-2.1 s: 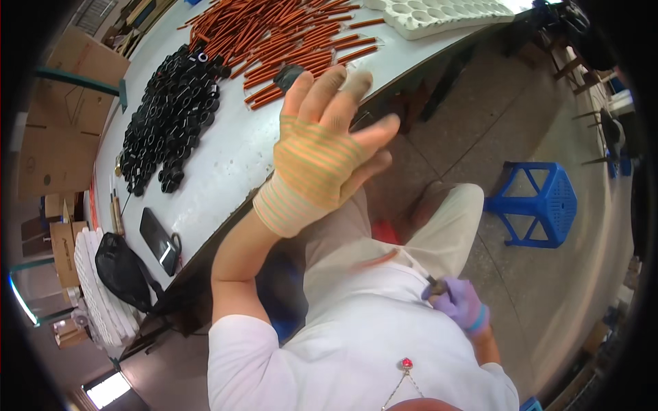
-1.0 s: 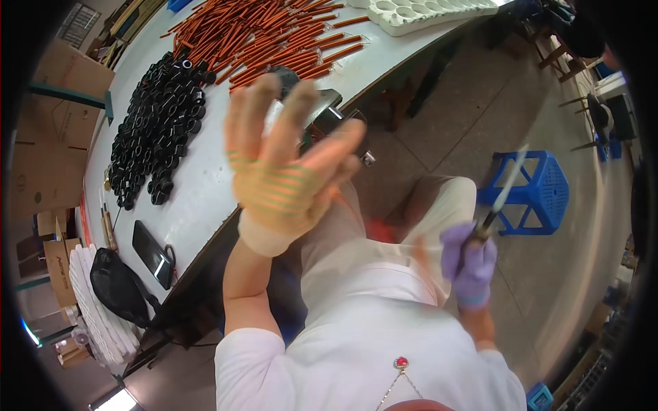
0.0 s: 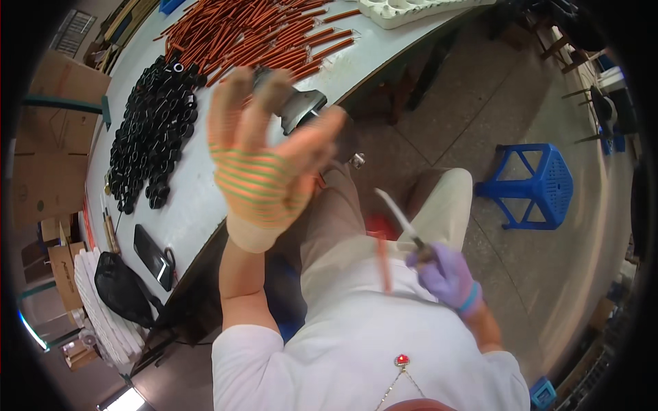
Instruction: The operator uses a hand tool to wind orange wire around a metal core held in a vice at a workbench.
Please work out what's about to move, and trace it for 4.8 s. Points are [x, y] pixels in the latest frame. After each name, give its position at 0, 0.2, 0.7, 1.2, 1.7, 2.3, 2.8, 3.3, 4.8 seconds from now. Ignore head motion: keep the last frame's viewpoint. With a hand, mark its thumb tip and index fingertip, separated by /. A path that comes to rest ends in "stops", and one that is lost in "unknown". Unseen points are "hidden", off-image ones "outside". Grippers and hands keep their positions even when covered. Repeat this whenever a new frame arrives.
hook tool with white shaft and wooden handle: [416, 240] [346, 147] [346, 182] [333, 150] [326, 169] [363, 173] [345, 164] [357, 175] [395, 228]
coiled orange wire: [383, 263] [198, 99] [177, 102] [234, 75] [199, 89] [216, 81] [229, 75] [246, 72] [319, 180]
left hand: [322, 142]/[338, 114] [267, 75]/[245, 38] [275, 97]/[264, 57] [270, 75]/[251, 50] [275, 80]/[270, 45] [272, 77]/[245, 41] [286, 84]/[258, 37] [290, 86]/[267, 38] [293, 111]/[304, 48]
right hand: [415, 267]/[413, 261] [374, 191]/[378, 179] [365, 218]/[369, 210] [365, 196]/[365, 196] [364, 205]/[359, 211] [390, 211]/[389, 213] [379, 204]/[373, 208] [382, 212]/[378, 221] [413, 246]/[400, 269]

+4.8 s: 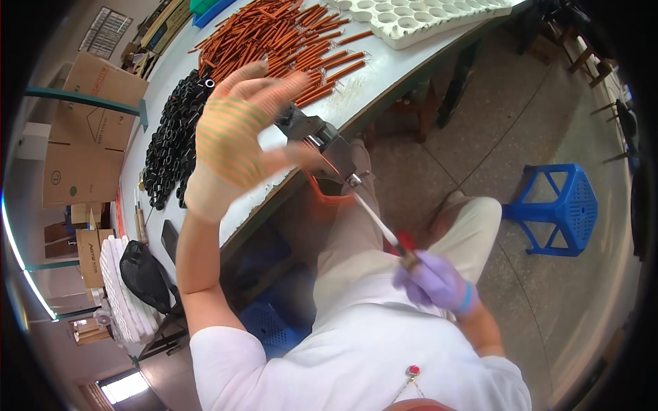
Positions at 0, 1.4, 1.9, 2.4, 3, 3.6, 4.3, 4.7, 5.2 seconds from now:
hook tool with white shaft and wooden handle: [397, 246] [389, 240] [384, 238] [386, 240] [414, 270] [336, 215] [408, 203] [318, 181] [335, 201]
coiled orange wire: [329, 195] [325, 198] [322, 182] [321, 180] [359, 243] [344, 48] [401, 161] [258, 89] [282, 75]
left hand: [300, 133]/[305, 78] [299, 113]/[288, 73] [291, 139]/[306, 97] [306, 137]/[317, 87] [312, 181]/[348, 147] [336, 65]/[336, 60] [370, 121]/[408, 112] [281, 103]/[283, 87] [310, 75]/[324, 50]
right hand: [412, 264]/[400, 285] [403, 255]/[394, 287] [400, 252]/[390, 286] [402, 252]/[387, 294] [423, 285]/[412, 291] [358, 236]/[349, 284] [393, 229]/[376, 248] [343, 216]/[332, 255] [356, 226]/[343, 273]

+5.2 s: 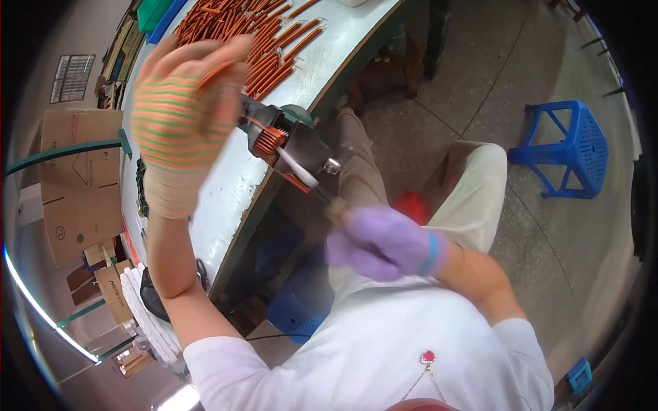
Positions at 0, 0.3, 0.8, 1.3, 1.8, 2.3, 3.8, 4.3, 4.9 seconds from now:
hook tool with white shaft and wooden handle: [319, 191] [416, 251] [400, 242] [398, 236] [385, 223] [381, 217] [368, 198] [353, 179] [329, 162]
coiled orange wire: [214, 76] [361, 227] [321, 202] [321, 200] [302, 173] [298, 165] [285, 135] [276, 137] [275, 142]
left hand: [246, 65]/[251, 33] [276, 156]/[286, 98] [266, 137]/[254, 77] [264, 138]/[251, 76] [270, 139]/[248, 73] [256, 119]/[223, 75] [265, 108]/[244, 87] [241, 99]/[239, 89] [244, 95]/[237, 89]
right hand: [346, 215]/[344, 267] [432, 265]/[425, 296] [421, 260]/[415, 289] [419, 252]/[407, 277] [411, 244]/[402, 266] [410, 237]/[400, 257] [398, 229]/[391, 232] [380, 222]/[381, 217] [360, 217]/[367, 211]

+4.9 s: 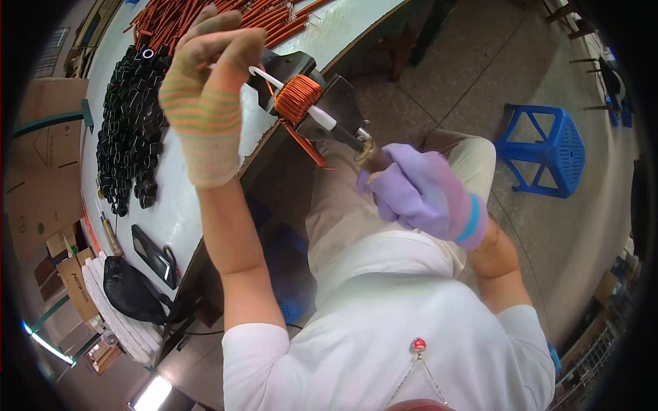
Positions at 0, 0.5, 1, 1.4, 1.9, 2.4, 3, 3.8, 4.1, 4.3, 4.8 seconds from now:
hook tool with white shaft and wooden handle: [339, 134] [420, 205] [450, 173] [386, 212] [403, 184] [363, 243] [320, 173] [361, 222] [385, 166] [375, 148] [394, 91]
black ring core: [297, 99] [297, 99] [297, 99] [297, 99] [297, 99] [297, 99] [307, 201] [296, 95] [297, 95] [306, 92] [293, 98]
coiled orange wire: [296, 99] [310, 90] [306, 107] [301, 132] [298, 129] [303, 127] [308, 198] [304, 94] [305, 97] [312, 95] [277, 114]
left hand: [259, 38]/[248, 31] [338, 129]/[309, 41] [339, 124]/[355, 120] [286, 126]/[275, 123] [279, 81]/[270, 56] [284, 205]/[283, 179] [346, 206]/[317, 173] [281, 121]/[290, 87] [285, 122]/[290, 83] [289, 118]/[305, 78] [284, 121]/[279, 59]
right hand: [374, 199]/[379, 192] [427, 238]/[425, 233] [471, 182]/[438, 189] [402, 237]/[387, 246] [417, 221]/[425, 208] [390, 252]/[394, 245] [338, 212]/[342, 177] [400, 213]/[389, 218] [398, 196]/[409, 194] [401, 176]/[411, 171] [399, 128]/[382, 128]

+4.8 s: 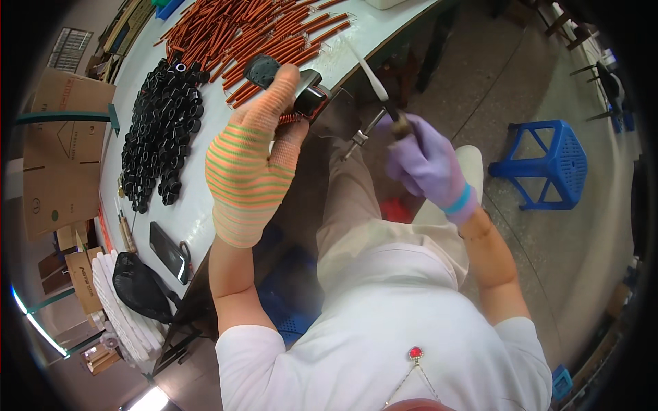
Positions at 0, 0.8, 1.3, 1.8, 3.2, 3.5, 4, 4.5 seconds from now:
hook tool with white shaft and wooden handle: [389, 105] [391, 128] [363, 183] [429, 233] [289, 29] [293, 26] [396, 175] [399, 173]
coiled orange wire: [294, 117] [303, 119] [303, 118] [375, 201] [381, 257] [307, 266] [102, 208] [180, 22]
metal vice handle: [363, 135] [375, 120] [379, 113] stops
left hand: [299, 126]/[297, 75] [300, 132]/[301, 77] [288, 126]/[290, 112] [314, 142]/[316, 92] [428, 268]/[440, 250] [339, 313]/[406, 278] [113, 164]/[183, 107] [201, 2]/[251, 1]
right hand: [394, 135]/[381, 137] [416, 160]/[391, 155] [392, 196]/[363, 248] [438, 247]/[427, 265] [332, 97]/[345, 71] [326, 92]/[349, 52] [406, 217]/[394, 225] [390, 201]/[392, 200]

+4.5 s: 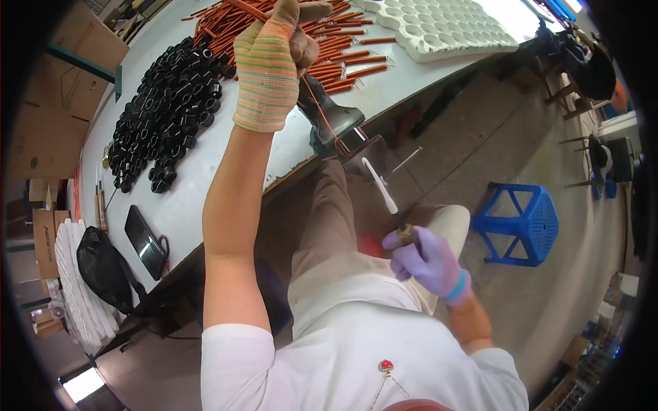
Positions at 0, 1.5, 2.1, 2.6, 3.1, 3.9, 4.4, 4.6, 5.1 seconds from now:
hook tool with white shaft and wooden handle: [397, 217] [393, 217] [364, 164] [373, 205] [379, 224] [403, 256] [399, 255] [381, 247] [381, 252]
coiled orange wire: [247, 8] [285, 88] [251, 85] [206, 117] [283, 160] [350, 200] [338, 201] [391, 216] [383, 198]
left hand: outside/[319, 17] [332, 77]/[277, 31] [321, 82]/[287, 40] [323, 104]/[316, 55] [340, 124]/[352, 94] [354, 145]/[350, 71] [337, 146]/[352, 75] [349, 140]/[378, 121] [345, 135]/[378, 106]
right hand: [384, 241]/[384, 240] [402, 250]/[403, 244] [381, 215]/[388, 212] [379, 237]/[378, 245] [389, 252]/[380, 271] [418, 278]/[408, 292] [417, 273]/[401, 290] [391, 271]/[382, 297] [395, 266]/[384, 303]

